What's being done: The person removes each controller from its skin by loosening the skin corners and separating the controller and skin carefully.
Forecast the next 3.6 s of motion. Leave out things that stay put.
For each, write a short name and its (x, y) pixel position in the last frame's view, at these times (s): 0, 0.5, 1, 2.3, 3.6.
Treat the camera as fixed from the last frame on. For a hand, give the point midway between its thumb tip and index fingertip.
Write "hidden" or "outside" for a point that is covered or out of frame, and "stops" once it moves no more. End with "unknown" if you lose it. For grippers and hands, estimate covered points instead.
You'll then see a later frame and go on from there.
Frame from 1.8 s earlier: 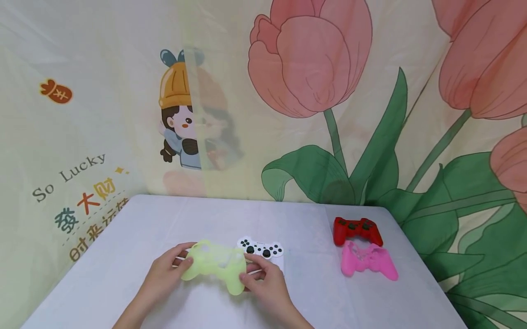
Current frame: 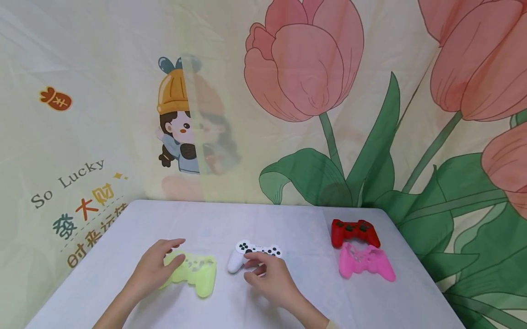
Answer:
white game controller: (257, 253) (257, 253) (258, 256) (256, 252) (215, 232)
left hand: (182, 250) (218, 246) (240, 250) (240, 252) (199, 232)
right hand: (242, 268) (272, 255) (275, 257) (268, 258) (228, 237)

